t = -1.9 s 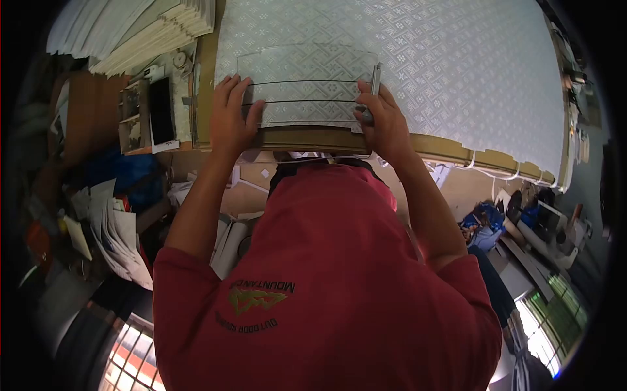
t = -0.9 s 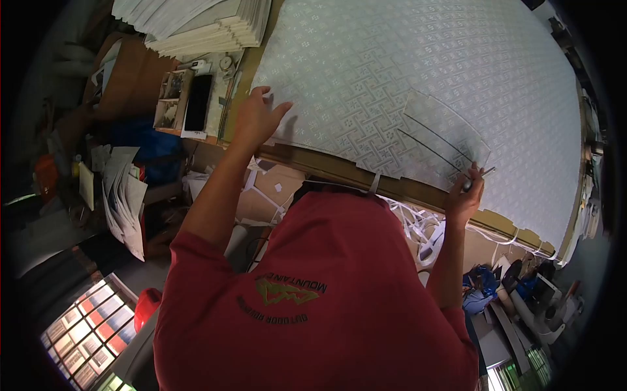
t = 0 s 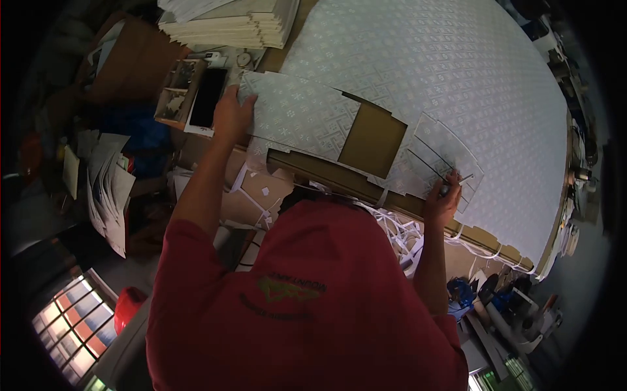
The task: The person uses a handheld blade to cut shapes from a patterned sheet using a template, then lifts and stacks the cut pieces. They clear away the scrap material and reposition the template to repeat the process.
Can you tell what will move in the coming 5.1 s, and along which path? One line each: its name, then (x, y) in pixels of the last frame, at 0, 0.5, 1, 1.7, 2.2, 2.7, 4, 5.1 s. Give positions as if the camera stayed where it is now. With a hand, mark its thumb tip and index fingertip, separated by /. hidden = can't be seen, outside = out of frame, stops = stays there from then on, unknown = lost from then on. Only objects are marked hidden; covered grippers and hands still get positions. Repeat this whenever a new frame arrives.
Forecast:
left hand: (253, 97)/(236, 90) (267, 107)/(252, 83) (304, 111)/(299, 88) (433, 261)/(496, 252) (423, 262)/(490, 247) (419, 277)/(497, 254) (377, 270)/(473, 202) (259, 116)/(239, 90)

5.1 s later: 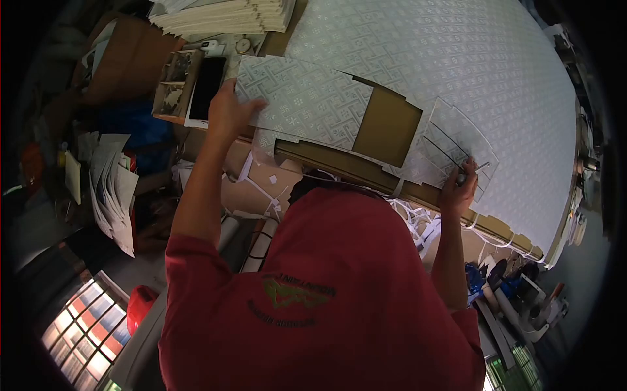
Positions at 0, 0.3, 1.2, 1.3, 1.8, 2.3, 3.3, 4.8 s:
clear plastic template with two black lines: (458, 149) (459, 150) (458, 153) (459, 151) (466, 162) stops
metal cutting blade with rounded handle: (472, 171) (476, 181) (485, 212) (493, 212) (495, 195) stops
cut piece of white patterned sheet: (302, 101) (290, 101) (290, 95) stops
left hand: (264, 105)/(240, 79) (245, 101)/(228, 81) (386, 176)/(395, 145) (404, 174)/(415, 146) (425, 179)/(433, 150) stops
right hand: (457, 169)/(465, 164) (459, 179)/(467, 174) (470, 207)/(479, 203) (480, 207)/(487, 203) (478, 202)/(489, 196) (475, 202)/(488, 196) stops

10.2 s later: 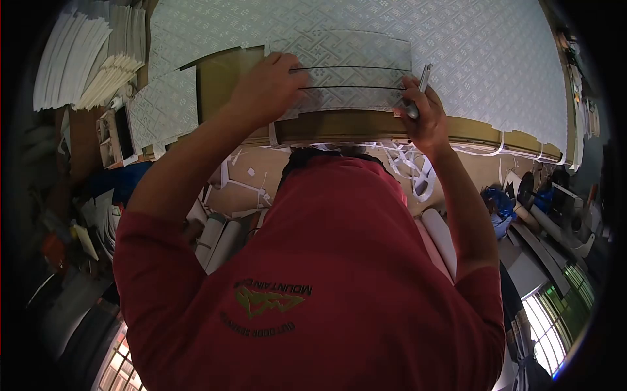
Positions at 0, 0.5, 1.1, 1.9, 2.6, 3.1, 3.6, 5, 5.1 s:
metal cutting blade with rounded handle: (420, 90) (420, 89) (445, 123) (438, 110) (356, 110) (368, 156) (434, 131) (426, 61) (428, 61)
left hand: (296, 91)/(298, 75) (315, 93)/(388, 93) (313, 92)/(386, 89) (315, 97)/(387, 89) (311, 90)/(380, 90) (311, 93)/(385, 90) (313, 93)/(385, 90) (317, 83)/(389, 87) (317, 84)/(387, 88)
right hand: (397, 108)/(406, 94) (399, 110)/(409, 94) (434, 131)/(436, 120) (435, 113)/(432, 108) (352, 109)/(351, 105) (366, 163)/(360, 155) (428, 128)/(431, 124) (418, 57)/(423, 57) (417, 58)/(422, 58)

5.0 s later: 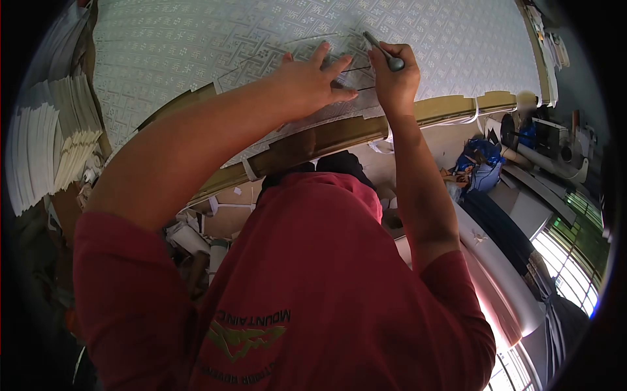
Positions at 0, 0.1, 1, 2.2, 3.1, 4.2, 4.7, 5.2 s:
metal cutting blade with rounded handle: (384, 52) (385, 52) (370, 27) (361, 51) (272, 33) (230, 36) (225, 33) (240, 44)
left hand: (278, 108)/(351, 91) (278, 108)/(350, 92) (313, 87)/(349, 92) (322, 100)/(354, 90) (334, 98)/(349, 87) (340, 96)/(351, 70) (351, 98)/(352, 65) (354, 100)/(351, 63)
right hand: (374, 50)/(380, 49) (373, 51)/(379, 49) (365, 33)/(363, 31) (351, 48)/(358, 45) (275, 38)/(273, 33) (229, 39)/(220, 40) (229, 41)/(224, 42) (241, 53)/(236, 50)

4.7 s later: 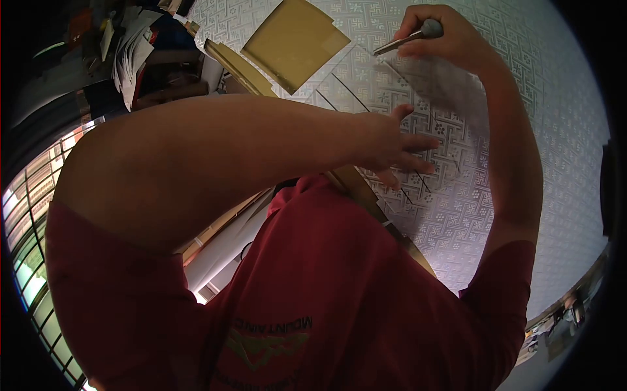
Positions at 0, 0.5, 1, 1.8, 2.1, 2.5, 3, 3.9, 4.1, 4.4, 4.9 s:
metal cutting blade with rounded handle: (410, 38) (404, 61) (380, 49) (355, 20) (316, 60) (420, 60) (458, 196) (405, 189) (441, 232) (468, 258) (499, 274)
left hand: (393, 187)/(428, 175) (392, 192)/(430, 174) (391, 193)/(433, 175) (394, 186)/(427, 176) (395, 187)/(428, 175) (379, 185)/(410, 187) (364, 137)/(411, 160) unknown
right hand: (403, 47)/(400, 41) (393, 66)/(396, 58) (369, 52)/(375, 45) (366, 29)/(359, 23) (324, 75)/(317, 68) (401, 63)/(396, 53) (444, 193)/(448, 191) (381, 178)/(393, 178) (420, 211)/(433, 218) (455, 240)/(466, 248) (490, 260)/(496, 264)

